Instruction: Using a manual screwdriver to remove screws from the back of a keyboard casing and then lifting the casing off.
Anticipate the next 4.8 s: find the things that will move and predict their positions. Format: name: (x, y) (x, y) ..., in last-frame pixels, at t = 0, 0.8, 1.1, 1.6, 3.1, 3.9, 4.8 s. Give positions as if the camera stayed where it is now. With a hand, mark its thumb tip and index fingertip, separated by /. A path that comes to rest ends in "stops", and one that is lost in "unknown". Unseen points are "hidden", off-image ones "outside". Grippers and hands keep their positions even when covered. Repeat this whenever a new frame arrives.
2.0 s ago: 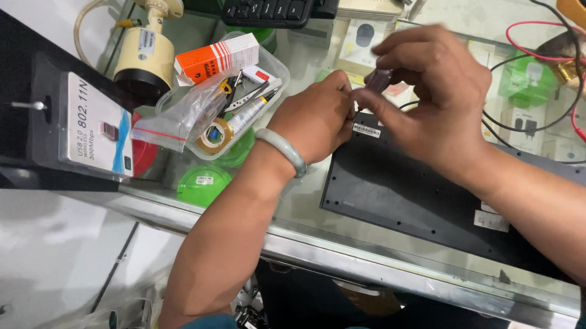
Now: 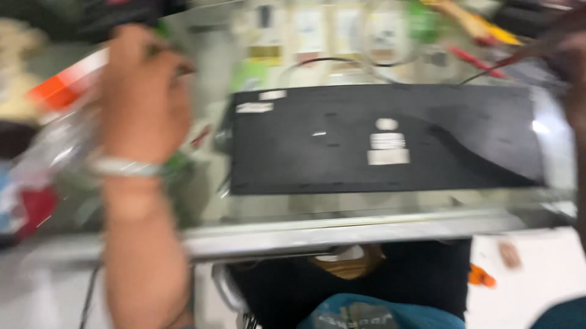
small screwdriver with translucent handle and red collar: (513, 60) outside outside outside outside outside outside
left hand: (166, 83)/(188, 69) (497, 158)/(519, 161) (520, 159)/(543, 169) (507, 166)/(535, 170) (503, 167)/(525, 174) (502, 164)/(527, 172) (498, 166)/(526, 174)
right hand: (565, 42)/(527, 46) outside outside outside outside outside outside

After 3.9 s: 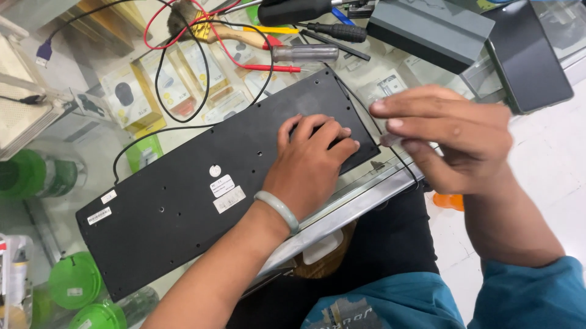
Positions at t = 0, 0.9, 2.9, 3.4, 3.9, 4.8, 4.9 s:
small screwdriver with translucent handle and red collar: (392, 139) (396, 129) hidden hidden (406, 48) (375, 73) (354, 53)
left hand: (331, 154)/(352, 152) (328, 159)/(353, 154) (200, 195)/(212, 200) (78, 250)/(80, 247) (78, 258)/(74, 233) (47, 224)/(54, 200) (61, 206)/(71, 182)
right hand: (402, 134)/(391, 127) (412, 128)/(404, 113) unknown

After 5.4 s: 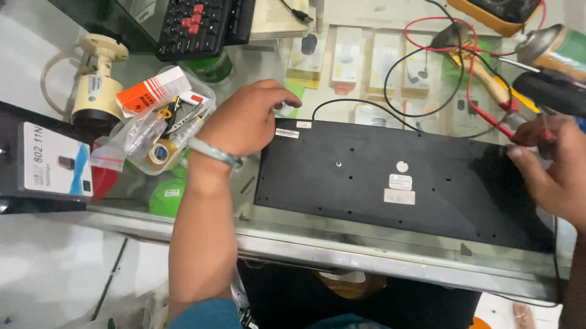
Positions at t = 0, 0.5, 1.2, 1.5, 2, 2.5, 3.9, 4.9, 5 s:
small screwdriver with translucent handle and red collar: (531, 137) (533, 146) (311, 139) (304, 145) (294, 149) (270, 150) (284, 151) (278, 151) (277, 153)
left hand: (258, 114)/(299, 108) (280, 130)/(301, 128) (278, 156)/(283, 116) (269, 141)/(283, 117) (271, 149)/(283, 118) (271, 154)/(283, 119) (269, 154)/(278, 117) (293, 141)/(282, 109) (303, 157)/(286, 114)
right hand: (514, 149)/(527, 135) (533, 151)/(530, 149) (301, 145)/(302, 134) (292, 149)/(298, 143) (288, 171)/(288, 129) (268, 150)/(255, 134) (277, 154)/(293, 139) (297, 147)/(276, 135) (289, 148)/(275, 140)

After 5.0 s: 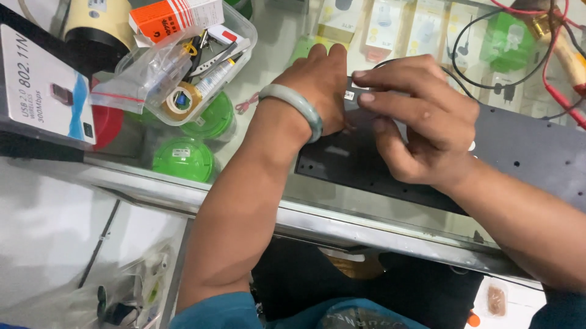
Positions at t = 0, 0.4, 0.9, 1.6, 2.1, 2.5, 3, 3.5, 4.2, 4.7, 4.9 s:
small screwdriver with translucent handle and red collar: (364, 117) (363, 113) (365, 127) (374, 113) (380, 119) (393, 107) (394, 107) (438, 74) (412, 83) (360, 99) hidden
left hand: (355, 129)/(338, 77) (339, 113)/(334, 94) (338, 117)/(343, 91) (327, 139)/(336, 131) (327, 139)/(338, 133) (333, 144)/(344, 133) (334, 151)/(336, 128) (321, 141)/(326, 146) (330, 138)/(320, 137) (326, 136)/(326, 136) (322, 143)/(327, 143)
right hand: (381, 112)/(365, 99) (384, 112)/(381, 103) (362, 132)/(385, 122) (369, 117)/(388, 110) (384, 125)/(391, 114) (381, 113)/(414, 85) (385, 112)/(413, 91) (430, 74)/(474, 50) (404, 87)/(414, 64) (351, 148)/(358, 107) (348, 146)/(358, 104)

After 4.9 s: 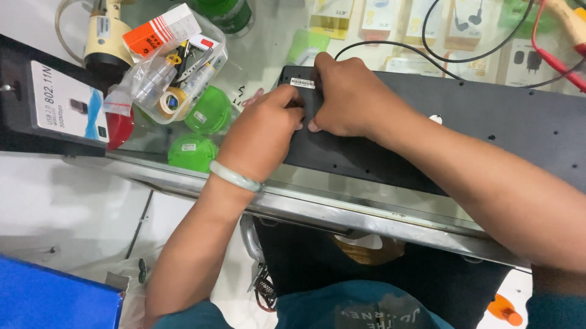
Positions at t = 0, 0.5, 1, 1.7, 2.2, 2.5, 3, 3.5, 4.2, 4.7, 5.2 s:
left hand: (293, 128)/(298, 127) (303, 114)/(294, 117) (300, 125)/(298, 111) (300, 129)/(292, 130) (306, 136)/(308, 111) (309, 140)/(305, 109) (300, 129)/(306, 120) (296, 123)/(294, 131) (300, 120)/(297, 110) (303, 124)/(295, 116) (314, 141)/(301, 109)
right hand: (314, 129)/(323, 89) (318, 127)/(329, 88) (315, 129)/(327, 87) (312, 130)/(326, 85) (312, 131)/(324, 85) (312, 123)/(326, 84) (312, 122)/(328, 84) (324, 114)/(328, 84) (315, 121)/(326, 81) (311, 123)/(324, 77) (302, 84)/(314, 64)

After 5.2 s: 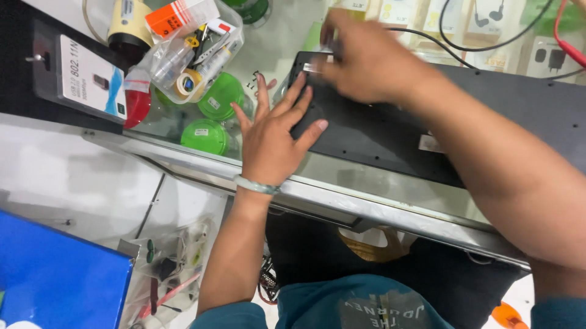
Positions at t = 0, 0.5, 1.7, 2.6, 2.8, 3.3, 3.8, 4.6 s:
small screwdriver with translucent handle and red collar: (335, 50) (323, 58) (341, 41) (340, 37) (340, 36) (341, 37) (341, 38) (332, 42)
left hand: (324, 123)/(313, 92) (325, 121)/(308, 83) (342, 118)/(331, 68) (341, 117)/(331, 66) (341, 117)/(331, 66) (342, 118)/(332, 66) (342, 126)/(332, 78) (340, 125)/(334, 75)
right hand: (315, 66)/(328, 46) (325, 29)/(326, 41) (334, 31)/(342, 33) unknown

